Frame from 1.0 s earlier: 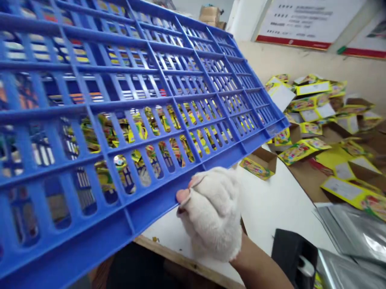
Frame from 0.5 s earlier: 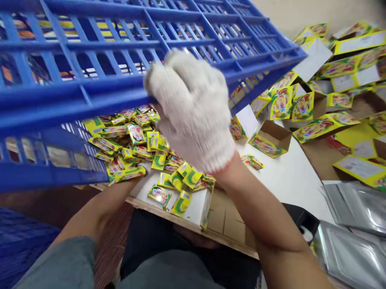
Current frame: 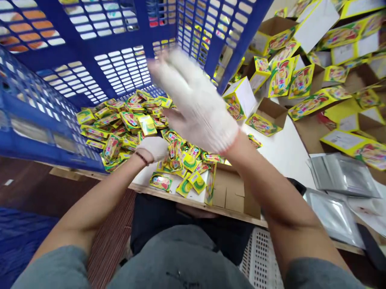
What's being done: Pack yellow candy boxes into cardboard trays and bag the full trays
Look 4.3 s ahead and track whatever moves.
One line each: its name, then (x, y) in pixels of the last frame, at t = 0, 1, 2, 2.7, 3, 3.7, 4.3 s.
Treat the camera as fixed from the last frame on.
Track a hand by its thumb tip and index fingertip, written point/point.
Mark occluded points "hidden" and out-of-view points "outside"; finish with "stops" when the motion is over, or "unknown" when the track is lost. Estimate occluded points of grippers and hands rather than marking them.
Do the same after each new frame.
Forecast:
yellow candy box: hidden (227, 183) (218, 197) stops
yellow candy box: hidden hidden (225, 190) (218, 184) (231, 185) stops
yellow candy box: hidden hidden (206, 170) (206, 170) (224, 169) (217, 171) (217, 172)
left hand: (170, 151)/(165, 151) (214, 194)/(211, 197) (219, 183)/(221, 189) (199, 162)/(197, 156) unknown
right hand: (167, 98)/(144, 69) (224, 191)/(219, 185) (228, 193)/(220, 182) (217, 179)/(215, 180) (226, 169)/(220, 164) (221, 172)/(216, 168) (221, 179)/(214, 176)

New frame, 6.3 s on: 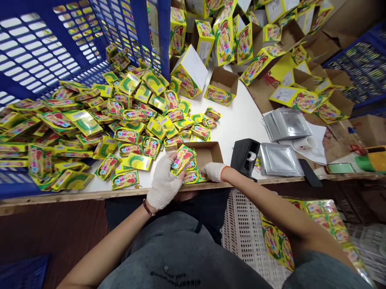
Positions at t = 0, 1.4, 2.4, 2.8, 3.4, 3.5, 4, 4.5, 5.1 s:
open cardboard tray: (201, 162) (201, 162) (199, 163) (199, 164) (202, 164) (202, 164) (192, 164) (192, 168) (192, 168)
yellow candy box: (182, 159) (204, 166) stops
yellow candy box: (173, 144) (155, 155) (202, 152) (201, 153) (204, 153) (205, 153) (197, 154) stops
yellow candy box: (152, 148) (152, 148) (152, 148) (151, 146) (153, 152) (153, 152) (153, 152) (154, 151) (153, 176)
left hand: (182, 172)/(177, 154) (159, 164)/(159, 158) (190, 188)/(190, 190) (163, 163)/(159, 153) (176, 175)/(176, 165) (189, 187)/(189, 182) (178, 187)/(177, 188) (158, 165)/(156, 159) (150, 180)/(146, 163)
right hand: (203, 179)/(202, 178) (196, 159)/(192, 157) (207, 149)/(206, 149) (206, 153)/(203, 149) (204, 155)/(202, 153) (204, 155)/(202, 153) (197, 158)/(192, 156) (198, 165)/(190, 159) (167, 172)/(161, 168)

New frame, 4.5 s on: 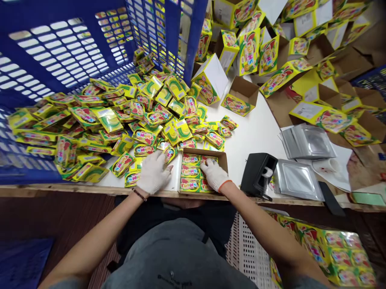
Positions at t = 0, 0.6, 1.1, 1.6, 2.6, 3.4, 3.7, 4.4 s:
yellow candy box: (169, 154) (169, 180) (161, 176) (149, 169) (209, 185) hidden hidden hidden
yellow candy box: (121, 165) (121, 165) (125, 161) (139, 166) (193, 185) (186, 191) (186, 191) hidden
yellow candy box: (137, 165) (137, 165) (137, 165) (137, 165) (137, 165) (161, 166) (155, 159) (151, 168)
left hand: (170, 168)/(169, 161) (163, 182)/(161, 166) (132, 165)/(127, 164) unknown
right hand: (209, 172)/(201, 166) (181, 176)/(175, 172) (166, 176)/(168, 177) (151, 169)/(147, 164) (210, 187)/(206, 182) (165, 167)/(160, 162) unknown

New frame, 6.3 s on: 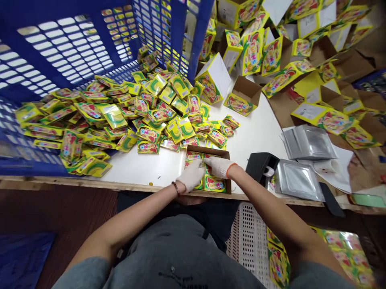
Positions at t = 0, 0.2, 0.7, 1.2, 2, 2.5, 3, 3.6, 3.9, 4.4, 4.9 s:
yellow candy box: (170, 144) (164, 147) (148, 152) (203, 150) (213, 157) (212, 159) (214, 158) (214, 158) (214, 158) hidden hidden
yellow candy box: (148, 148) (148, 148) (148, 148) (148, 148) (148, 148) (146, 148) (181, 158) (194, 179) (193, 181) stops
yellow candy box: hidden hidden hidden hidden hidden hidden (126, 143) (133, 140) (142, 144) (184, 157) (195, 160)
yellow candy box: hidden hidden hidden hidden hidden hidden (152, 142) (152, 142) (152, 142) (152, 142) (159, 143)
left hand: (207, 170)/(206, 166) (173, 158)/(177, 153) (154, 158)/(146, 149) (201, 151)/(198, 145) (211, 180)/(207, 176) (162, 156)/(166, 151) unknown
right hand: (210, 171)/(204, 165) (210, 172)/(205, 166) (186, 160)/(181, 160) (212, 155)/(203, 145) (216, 163)/(213, 162) (210, 168)/(205, 164) (188, 167)/(187, 154) (200, 175)/(191, 176) (195, 176)/(191, 175) (193, 168)/(188, 160) (200, 160)/(195, 158)

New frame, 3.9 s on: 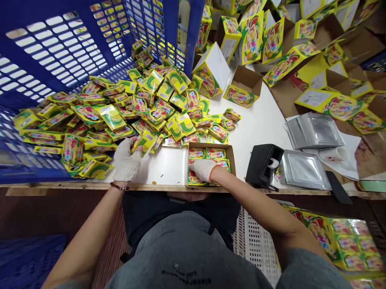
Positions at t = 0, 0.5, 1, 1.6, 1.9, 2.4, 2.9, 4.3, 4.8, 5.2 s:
yellow candy box: (142, 143) (186, 154) (197, 157) (196, 166) (197, 164) (197, 164) (197, 164) hidden hidden hidden
yellow candy box: (157, 144) (157, 144) (160, 141) (177, 148) (189, 140) (198, 150) (195, 151) (197, 150) hidden hidden
left hand: (144, 146)/(140, 140) (182, 157)/(180, 149) (165, 148)/(160, 142) (173, 150)/(172, 146) (189, 151)/(185, 144) (207, 183)/(196, 178) (208, 184)/(195, 179) (201, 168)/(198, 163) (203, 162)/(199, 159) (212, 153)/(209, 136)
right hand: (198, 173)/(194, 172) (196, 165)/(190, 156) (203, 156)/(197, 154) (197, 160)/(193, 158) (195, 151)/(191, 148) (207, 148)/(198, 145) (198, 150)/(194, 149) (205, 157)/(200, 156) (218, 131)/(215, 130) unknown

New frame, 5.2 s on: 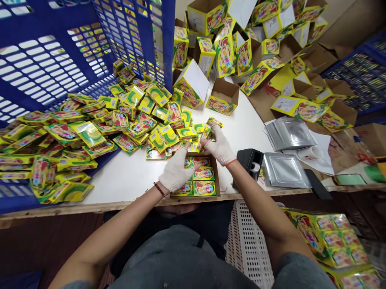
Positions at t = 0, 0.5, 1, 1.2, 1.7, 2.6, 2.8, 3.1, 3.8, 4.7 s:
yellow candy box: (201, 149) (202, 160) (201, 161) (200, 161) hidden hidden hidden hidden hidden hidden
yellow candy box: hidden hidden (169, 135) (169, 135) (166, 136) (162, 159) (163, 167) (148, 169) (143, 187) (178, 174)
yellow candy box: hidden hidden (158, 140) (158, 140) (157, 138) (151, 156) (147, 161) (137, 156) (141, 166) (153, 164)
left hand: (195, 165)/(191, 148) (196, 159)/(197, 156) (194, 166)/(195, 165) (194, 170)/(196, 171) (165, 146)/(155, 137) (155, 159)/(157, 151) (155, 162)/(160, 157) (142, 163)/(140, 155) (143, 173)/(140, 167) (161, 191)/(163, 187)

